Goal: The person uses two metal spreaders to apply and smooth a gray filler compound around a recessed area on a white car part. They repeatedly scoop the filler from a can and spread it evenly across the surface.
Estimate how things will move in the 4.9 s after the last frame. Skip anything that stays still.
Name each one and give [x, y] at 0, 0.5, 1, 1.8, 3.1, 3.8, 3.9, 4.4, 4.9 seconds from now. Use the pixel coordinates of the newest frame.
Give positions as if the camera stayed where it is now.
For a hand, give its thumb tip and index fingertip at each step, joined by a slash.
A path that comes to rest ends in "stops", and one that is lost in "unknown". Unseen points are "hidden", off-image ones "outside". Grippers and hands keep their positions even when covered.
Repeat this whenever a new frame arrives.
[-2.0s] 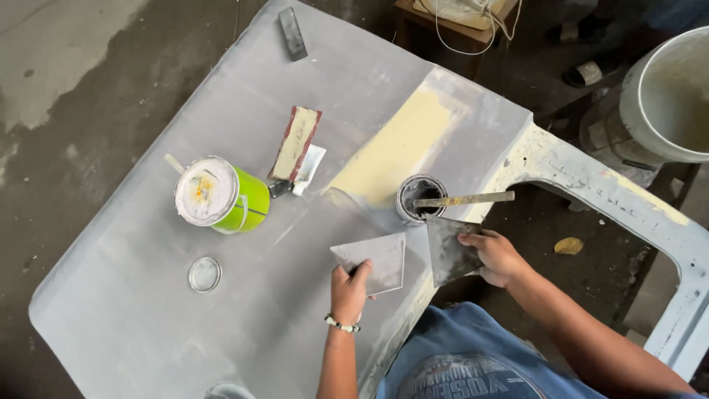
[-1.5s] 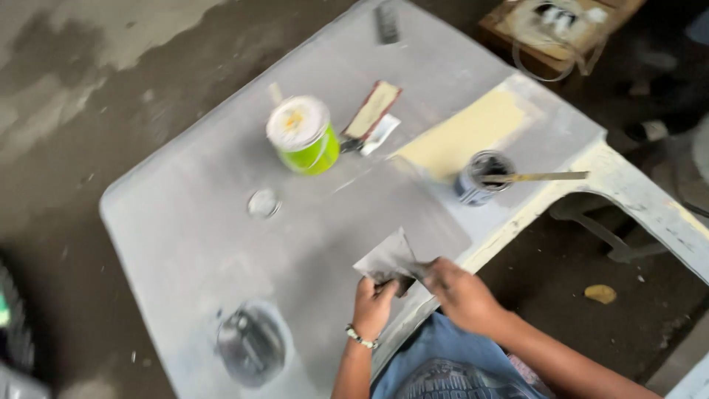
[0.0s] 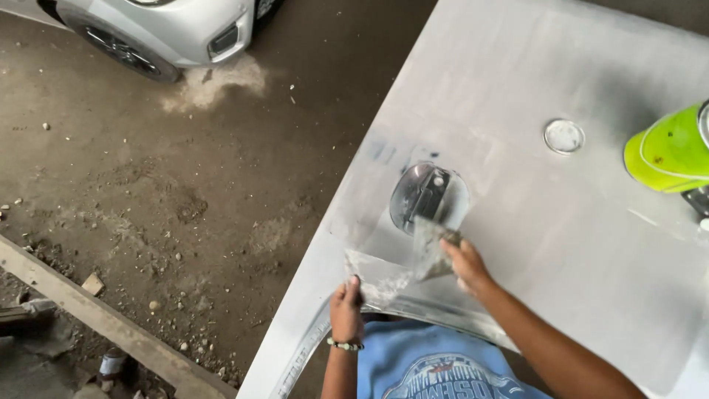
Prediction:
light gray metal spreader: [374, 277] [345, 272] [302, 261] [371, 218] [374, 216] [365, 219] [363, 220] [354, 224] [342, 246]
mottled dark metal spreader: [433, 248] [357, 249] [312, 237] [388, 201] [390, 199] [380, 202] [377, 203] [367, 206] [355, 229]
left hand: [354, 280]/[357, 293] [323, 270]/[325, 276] [280, 257]/[288, 255] [352, 211]/[356, 214] [355, 206]/[363, 205] [346, 212]/[354, 212] [342, 213]/[351, 213] [334, 217]/[340, 216] [322, 240]/[329, 238]
right hand: [443, 240]/[440, 238] [382, 245]/[378, 237] [301, 336]/[298, 313] [422, 195]/[446, 174] [419, 194]/[447, 177] [408, 196]/[410, 169] [410, 183]/[428, 162] [400, 152]/[429, 132] [411, 172]/[430, 145]

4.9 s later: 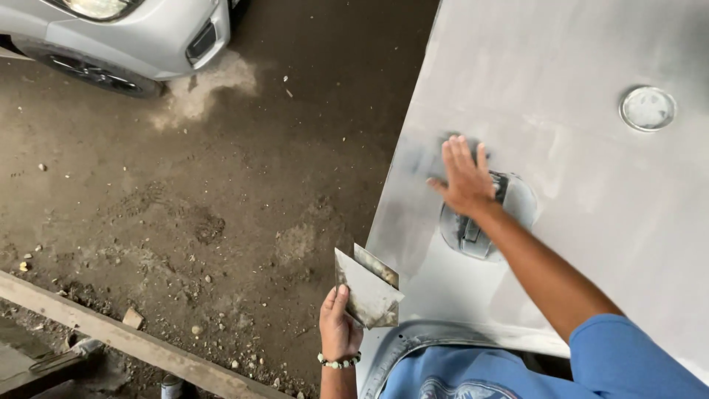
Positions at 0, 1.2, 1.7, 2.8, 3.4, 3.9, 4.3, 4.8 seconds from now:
light gray metal spreader: [366, 290] [374, 322] [402, 333] [390, 324] [438, 267] [448, 251] [457, 244] [458, 247]
mottled dark metal spreader: [377, 266] [392, 300] [423, 317] [409, 302] [528, 253] [550, 216] [539, 209] [531, 202]
left hand: [341, 288]/[349, 283] [353, 312]/[362, 309] [377, 316]/[385, 316] [367, 318]/[371, 316] [418, 261]/[419, 272] [432, 247]/[429, 244] [441, 241]/[436, 230] [438, 244]/[432, 226]
right hand: [428, 181]/[447, 142] [458, 285]/[475, 256] [378, 380]/[374, 354] [466, 285]/[457, 269] [527, 260]/[533, 248] [551, 219]/[546, 221] [543, 213]/[541, 217] [536, 208]/[538, 211]

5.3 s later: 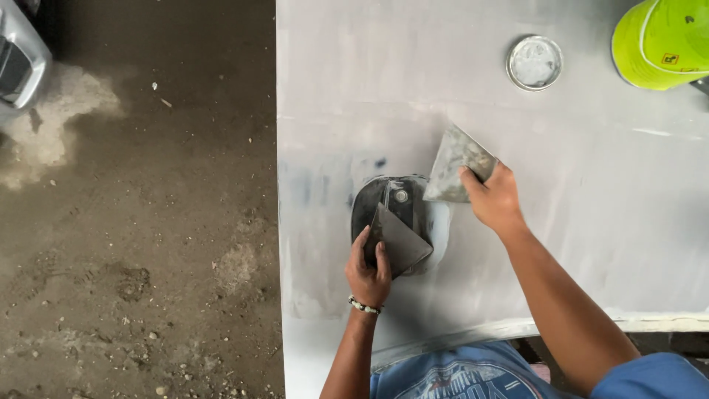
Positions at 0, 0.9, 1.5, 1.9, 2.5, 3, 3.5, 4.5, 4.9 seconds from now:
mottled dark metal spreader: [458, 167] [414, 158] [376, 172] [398, 155] [367, 157] [371, 154] [365, 155] [369, 150] [359, 157]
right hand: [461, 169]/[467, 163] [418, 162]/[422, 146] [387, 175]/[379, 165] [400, 155]/[400, 139] [371, 161]/[370, 148] [377, 156]/[375, 144] [369, 157]/[367, 144] [371, 153]/[369, 141] [367, 157]/[364, 145]

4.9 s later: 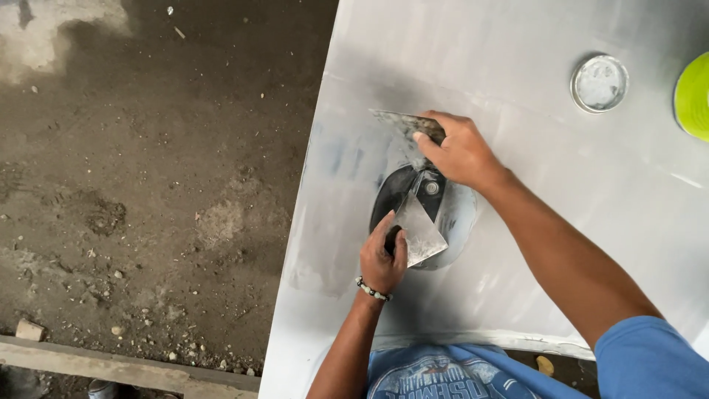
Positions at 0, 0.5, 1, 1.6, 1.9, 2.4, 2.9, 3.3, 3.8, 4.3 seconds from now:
light gray metal spreader: [417, 232] [419, 233] [422, 230] [340, 292] [318, 338] [322, 331] [333, 305] [330, 297] [330, 299] [324, 296]
mottled dark metal spreader: [411, 132] [421, 133] [425, 138] [401, 326] [341, 382] [363, 355] [385, 329] [392, 331] [402, 288] [388, 252]
left hand: [401, 232]/[392, 213] [403, 234]/[394, 216] [401, 225]/[394, 208] [311, 293]/[310, 276] [294, 346]/[287, 325] [304, 340]/[311, 329] [306, 311]/[319, 314] [297, 299]/[310, 298] [302, 306]/[315, 299] [295, 303]/[310, 299]
right hand: [421, 133]/[418, 120] [425, 142]/[426, 128] [430, 147]/[431, 136] [418, 343]/[399, 325] outside/[345, 385] [385, 351]/[375, 326] [394, 348]/[395, 323] [401, 340]/[399, 322] [413, 290]/[423, 279] [398, 252]/[397, 240]

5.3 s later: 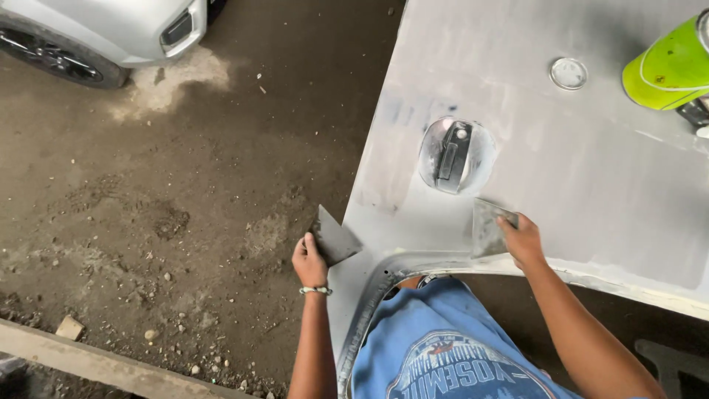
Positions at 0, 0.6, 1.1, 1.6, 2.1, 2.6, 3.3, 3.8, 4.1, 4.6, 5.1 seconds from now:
light gray metal spreader: [332, 237] [329, 231] [391, 214] [612, 201] outside outside [452, 228] [390, 249] [409, 235] [439, 268] [444, 260]
mottled dark metal spreader: [491, 228] [359, 225] [473, 228] [669, 234] outside outside hidden hidden hidden [501, 240] [504, 220]
left hand: [308, 235]/[314, 236] [311, 216]/[316, 222] [369, 201]/[377, 205] [593, 177]/[592, 192] outside outside/[706, 213] [447, 226]/[456, 216] [373, 246]/[396, 236] [394, 226]/[410, 215] [443, 213]/[447, 215] [471, 235]/[475, 244]
right hand: [498, 218]/[502, 219] [360, 209]/[362, 205] [453, 210]/[444, 193] [643, 264]/[658, 232] outside outside [491, 255]/[482, 221] [419, 264]/[403, 236] [431, 277]/[422, 247] [514, 272]/[501, 247] [516, 261]/[495, 234]

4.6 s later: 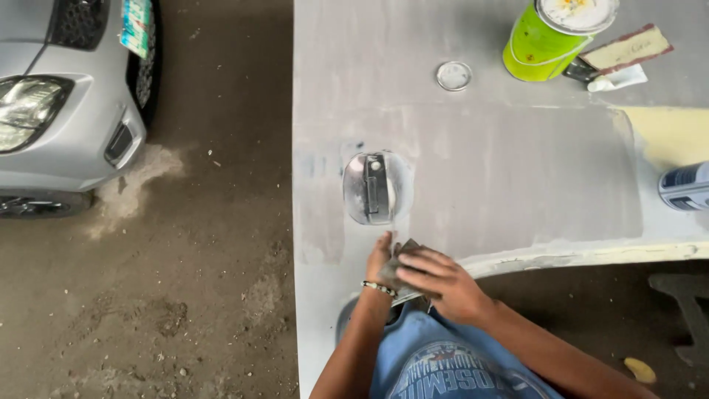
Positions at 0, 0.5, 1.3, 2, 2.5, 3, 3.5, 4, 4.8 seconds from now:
light gray metal spreader: [399, 284] [396, 277] [391, 265] [380, 245] [338, 297] [331, 315] [322, 335] [326, 320] [348, 294]
mottled dark metal spreader: [401, 263] [413, 236] [404, 243] [386, 224] [340, 278] [329, 293] [320, 313] [331, 298] [351, 271]
left hand: [386, 233]/[392, 231] [414, 246]/[420, 253] [367, 259]/[376, 266] [358, 241]/[367, 248] [313, 303]/[324, 304] [304, 324]/[314, 317] [294, 347]/[307, 342] [298, 328]/[310, 320] [321, 289]/[331, 279]
right hand: [424, 287]/[398, 272] [436, 269]/[406, 254] [403, 243]/[398, 236] [407, 222]/[414, 192] [391, 232]/[402, 199] [356, 329]/[341, 306] [327, 309]/[312, 282] [329, 297]/[313, 270] [369, 312]/[371, 313]

